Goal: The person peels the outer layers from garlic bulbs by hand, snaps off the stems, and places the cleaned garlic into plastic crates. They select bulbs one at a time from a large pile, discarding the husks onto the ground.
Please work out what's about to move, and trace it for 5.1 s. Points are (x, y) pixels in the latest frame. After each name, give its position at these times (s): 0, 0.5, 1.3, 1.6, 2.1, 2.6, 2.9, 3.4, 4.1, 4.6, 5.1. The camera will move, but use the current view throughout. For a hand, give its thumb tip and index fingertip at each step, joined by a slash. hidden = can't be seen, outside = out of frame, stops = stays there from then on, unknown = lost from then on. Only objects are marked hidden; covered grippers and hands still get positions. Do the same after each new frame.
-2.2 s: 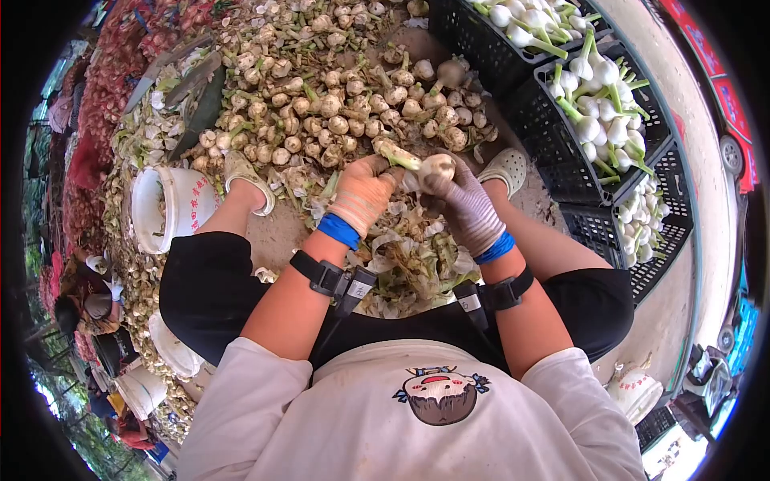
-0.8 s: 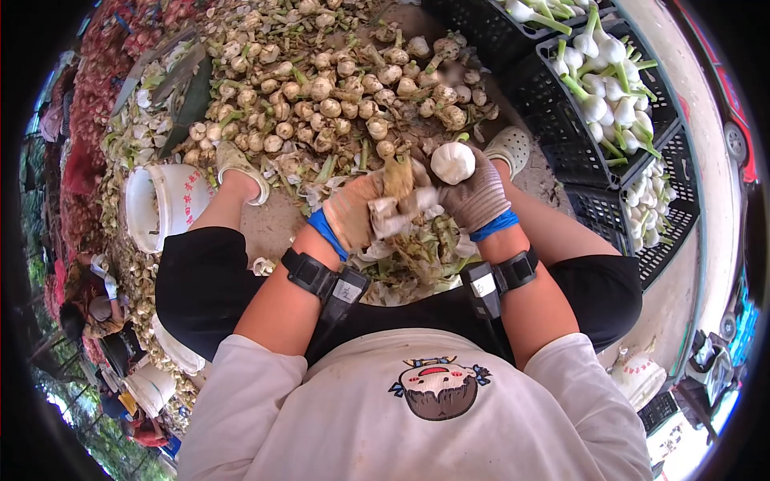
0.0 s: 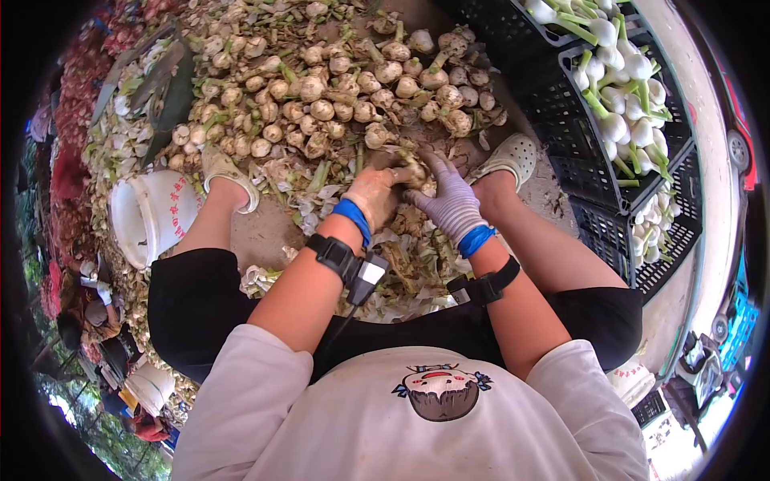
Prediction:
garlic bulb: (413, 172) (420, 217) (444, 243) (440, 221) (479, 192) hidden hidden hidden hidden hidden hidden
garlic bulb: (377, 136) (377, 136) (377, 136) (377, 136) (377, 136) (380, 147) (425, 186) (442, 236) (503, 184) hidden hidden
left hand: (404, 179)/(397, 162) (408, 208)/(397, 179) (425, 244)/(420, 214) (387, 205)/(388, 188) (456, 249)/(444, 224) (383, 144)/(374, 139) (414, 171)/(402, 170) (409, 226)/(424, 209) (349, 210)/(343, 192) (422, 191)/(419, 172) (409, 200)/(412, 173)
right hand: (414, 188)/(428, 153) (414, 238)/(418, 185) (454, 196)/(450, 176) (468, 176)/(436, 200) (507, 162)/(491, 165) (474, 155)/(466, 144) (419, 205)/(428, 159) (468, 182)/(451, 173) (538, 152)/(513, 146) (476, 152)/(465, 156) (413, 224)/(427, 168)

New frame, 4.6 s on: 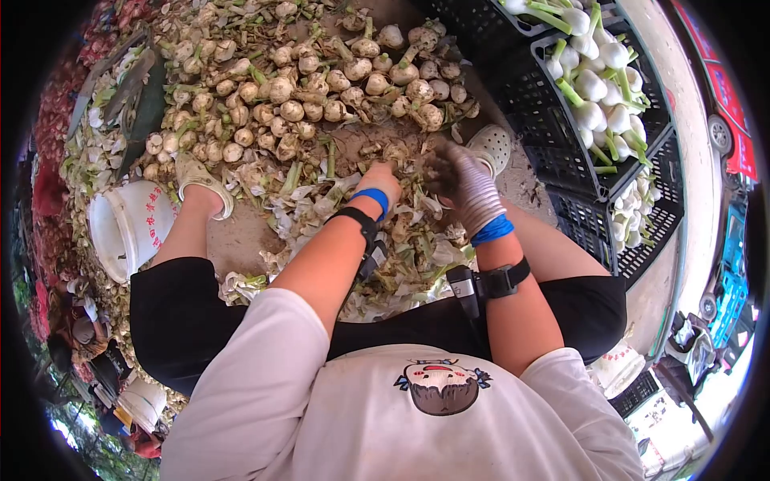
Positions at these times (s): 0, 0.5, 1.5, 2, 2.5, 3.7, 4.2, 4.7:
garlic bulb: hidden (397, 193) (399, 203) (406, 229) (411, 204) hidden hidden hidden
garlic bulb: hidden hidden hidden hidden hidden (415, 149) (406, 200) (421, 231)
left hand: (395, 187)/(391, 168) (380, 198)/(383, 170) (364, 200)/(363, 195) (390, 245)/(391, 222) (367, 226)/(364, 195) (373, 131)/(376, 116) (384, 197)/(371, 171) (401, 233)/(401, 195)
right hand: (447, 145)/(437, 150) (386, 222)/(398, 164) (415, 211)/(394, 168) (425, 180)/(417, 159) (427, 172)/(403, 176) (412, 171)/(430, 127) (398, 225)/(413, 174) (432, 186)/(427, 166)

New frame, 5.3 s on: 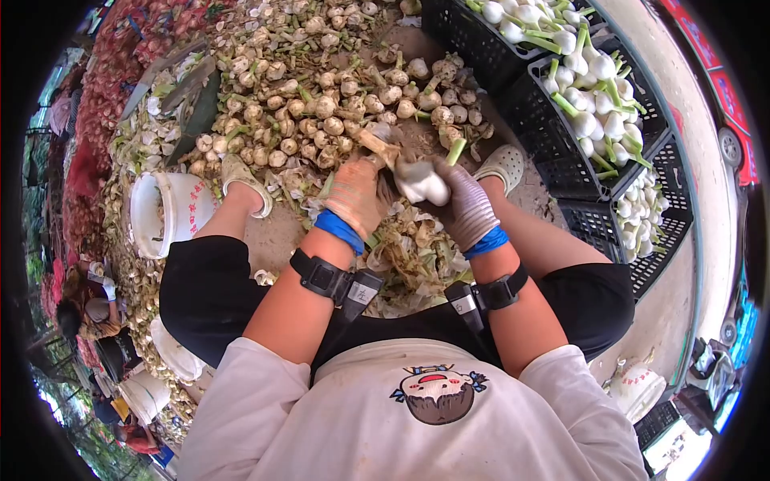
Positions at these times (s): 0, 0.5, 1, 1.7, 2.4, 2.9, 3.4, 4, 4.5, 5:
garlic bulb: (431, 186) (518, 100) hidden hidden hidden hidden hidden hidden hidden hidden
garlic bulb: (327, 156) (327, 156) (365, 175) (418, 172) (432, 186) (441, 172) (597, 50) stops
garlic bulb: hidden (343, 143) (343, 143) (343, 143) (343, 143) (343, 143) (343, 143) (411, 180) (424, 182) (433, 188)
left hand: (397, 182)/(395, 159) (399, 208)/(392, 186) (351, 168)/(365, 176) (402, 181)/(395, 171) (374, 174)/(377, 162) (409, 183)/(420, 178) (342, 149)/(323, 148) (405, 161)/(397, 162) (399, 188)/(399, 179) (375, 178)/(376, 158)
right hand: (444, 161)/(427, 167) (533, 116)/(508, 102) (422, 156)/(427, 149) (427, 165)/(421, 149) (444, 153)/(417, 181) (455, 158)/(438, 157) (557, 113)/(534, 103) (404, 191)/(411, 152) (434, 180)/(409, 167) (448, 152)/(418, 174)

